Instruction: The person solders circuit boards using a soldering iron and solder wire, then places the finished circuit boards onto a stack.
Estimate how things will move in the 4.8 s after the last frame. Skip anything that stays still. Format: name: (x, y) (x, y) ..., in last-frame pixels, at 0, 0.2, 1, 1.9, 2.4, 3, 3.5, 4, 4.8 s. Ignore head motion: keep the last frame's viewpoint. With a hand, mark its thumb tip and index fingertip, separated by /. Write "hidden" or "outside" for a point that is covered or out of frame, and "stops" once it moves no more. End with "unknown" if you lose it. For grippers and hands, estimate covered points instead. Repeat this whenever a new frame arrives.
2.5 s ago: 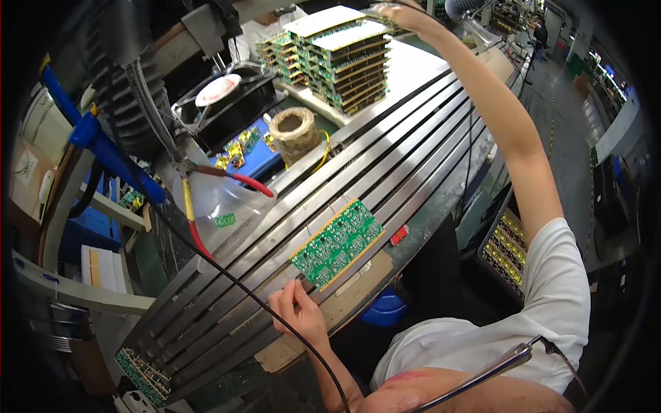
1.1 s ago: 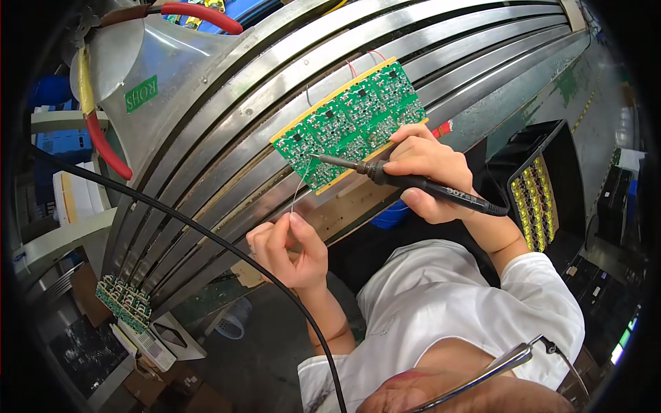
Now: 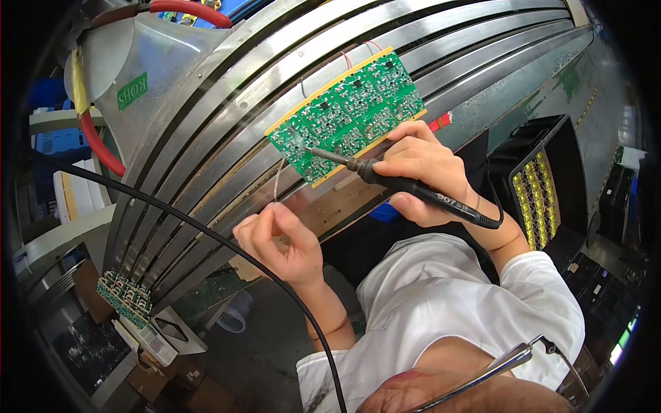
black soldering iron: (401, 183) (412, 185) (473, 131) (467, 127) (493, 76) (470, 157) (469, 153) (495, 109) (433, 100)
thin solder wire: (277, 184) (286, 176) (305, 134) (314, 143) (292, 144) (364, 144) (360, 151) (364, 147) hidden
green circuit board: (346, 117) (346, 117) (346, 117) (323, 133) stops
left hand: (277, 202)/(278, 204) (280, 198)/(274, 197) (293, 155)/(291, 156) (298, 166)/(294, 167) (284, 168)/(278, 170) (347, 167)/(347, 170) (342, 169)/(344, 173) (352, 167)/(348, 172) (297, 213)/(294, 213)
right hand: (385, 198)/(377, 167) (400, 203)/(393, 171) (476, 144)/(460, 111) (473, 143)/(451, 105) (497, 88)/(479, 54) (467, 169)/(456, 145) (467, 164)/(455, 137) (498, 131)/(488, 97) (387, 137)/(415, 107)

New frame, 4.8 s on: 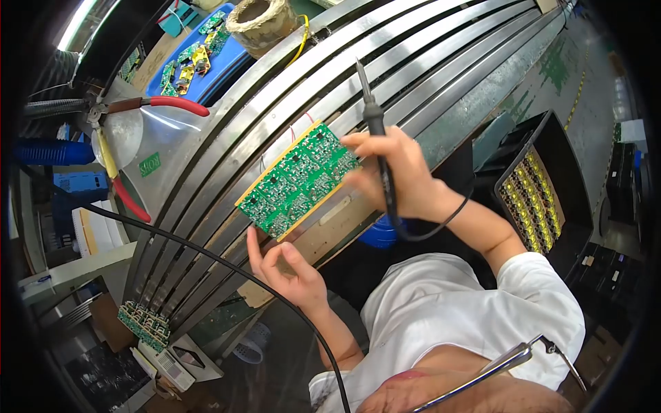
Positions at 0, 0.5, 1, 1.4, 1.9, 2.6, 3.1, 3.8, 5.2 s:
black soldering iron: (379, 139) (415, 134) hidden hidden hidden (324, 51) (367, 88) (382, 97) (386, 100)
thin solder wire: hidden hidden (287, 193) (287, 186) (285, 186) (267, 193) hidden hidden hidden
green circuit board: (297, 181) (340, 159) outside hidden outside hidden hidden hidden hidden
left hand: (284, 246)/(282, 246) (342, 255)/(333, 252) (271, 215)/(270, 216) (270, 214)/(269, 215) (272, 211)/(272, 214) (271, 214)/(270, 216) (149, 332)/(157, 340) (142, 312)/(124, 330) (145, 320)/(120, 328)
right hand: (346, 178)/(361, 150) (366, 177)/(401, 142) unknown

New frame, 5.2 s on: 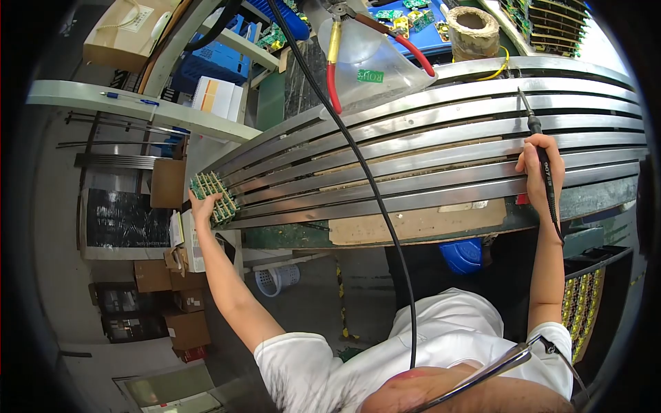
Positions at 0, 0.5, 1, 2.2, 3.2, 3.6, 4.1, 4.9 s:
black soldering iron: (540, 150) (540, 150) hidden (544, 154) (540, 193) (569, 230) (540, 257) (575, 228)
thin solder wire: hidden hidden hidden hidden (360, 184) (490, 267) (501, 264) (444, 186)
small bunch of green circuit boards: (214, 197) (214, 197) (214, 197) (328, 172) (462, 178) stops
left hand: (217, 196)/(186, 188) (217, 188)/(187, 194) (220, 187)/(190, 192) (328, 199)/(347, 159) (418, 201)/(417, 190) (476, 283)/(477, 263) (492, 268)/(495, 261) (430, 195)/(430, 198)

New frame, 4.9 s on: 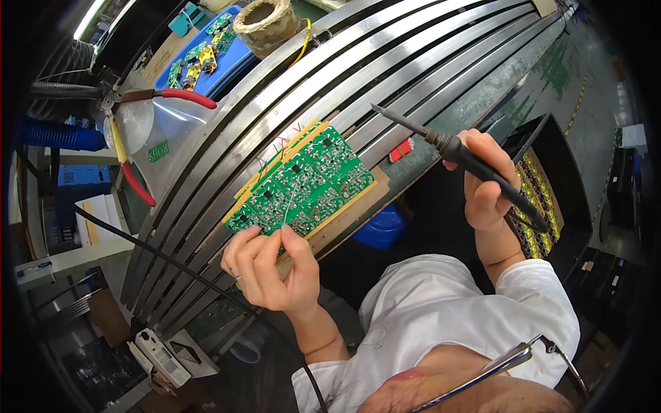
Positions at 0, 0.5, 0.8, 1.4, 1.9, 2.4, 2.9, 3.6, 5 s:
black soldering iron: (465, 159) (440, 189) (409, 211) (398, 217) (409, 224) (405, 217) (381, 223) (367, 240) (383, 25)
thin solder wire: (287, 210) (286, 232) (283, 243) (279, 234) (272, 237) (272, 236) (270, 233) (244, 251) hidden
left hand: (279, 228)/(278, 232) (280, 250)/(276, 252) (273, 260)/(268, 259) (269, 253)/(266, 256) (264, 257)/(263, 259) (264, 256)/(259, 257) (262, 250)/(258, 256) (243, 266)/(241, 270) (322, 279)/(322, 285)
right hand: (489, 200)/(459, 134) (452, 212)/(431, 170) (422, 234)/(394, 198) (412, 243)/(386, 205) (400, 247)/(383, 211) (406, 247)/(386, 209) (392, 250)/(368, 216) (374, 265)/(351, 233) (383, 18)/(370, 18)

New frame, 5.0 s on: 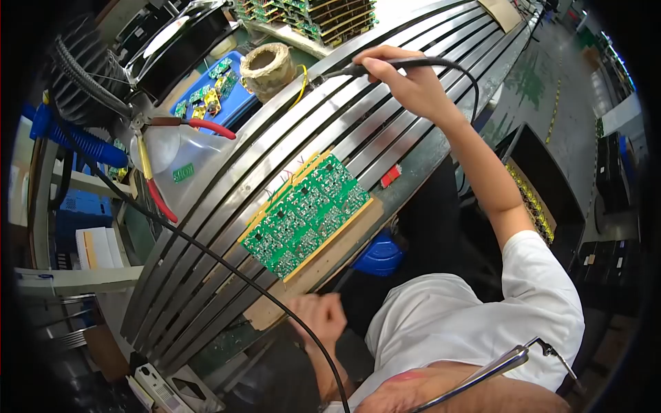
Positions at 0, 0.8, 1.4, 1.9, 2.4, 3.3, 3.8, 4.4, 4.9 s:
black soldering iron: (367, 68) (330, 68) stops
left hand: (330, 296)/(330, 302) (428, 281)/(424, 278) (407, 274)/(403, 272) (410, 261)/(409, 258) (402, 260)/(403, 255) (404, 259)/(404, 253) (402, 259)/(404, 253) (396, 258)/(401, 253) (484, 75)/(436, 94)
right hand: (367, 62)/(356, 63) (367, 162)/(356, 132) (352, 228)/(289, 193) (385, 242)/(323, 177) outside outside/(361, 1) outside unknown

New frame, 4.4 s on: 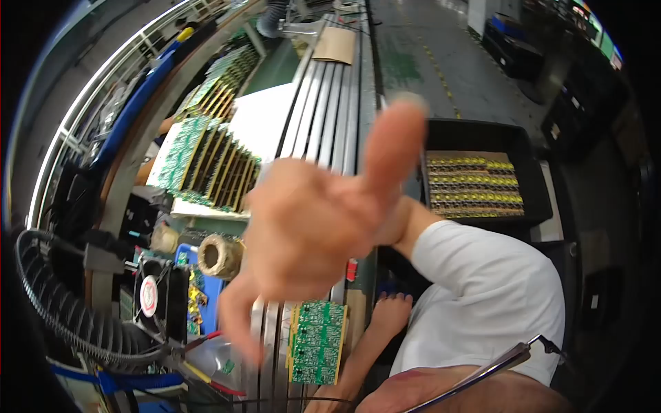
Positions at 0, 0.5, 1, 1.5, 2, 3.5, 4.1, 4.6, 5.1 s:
green circuit board: (182, 153) (182, 153) (182, 153) (182, 153) (182, 153) (182, 153) (193, 137) (192, 137) (218, 94)
tall stack of circuit boards: (212, 165) (212, 165) (212, 165) (212, 165) (212, 165) (212, 165) (214, 156) (217, 155) (232, 118)
left hand: (402, 309)/(402, 303) (314, 289)/(309, 289) (255, 322)/(264, 317) (276, 336)/(285, 335) (386, 313)/(384, 318) (406, 306)/(405, 303) stops
right hand: (429, 113)/(382, 249) (322, 240)/(308, 272) (315, 271)/(309, 291) (312, 308)/(308, 315) (320, 351)/(318, 347) (233, 226)/(229, 223) (238, 208)/(224, 205) (240, 208)/(221, 202) (252, 169)/(230, 163)

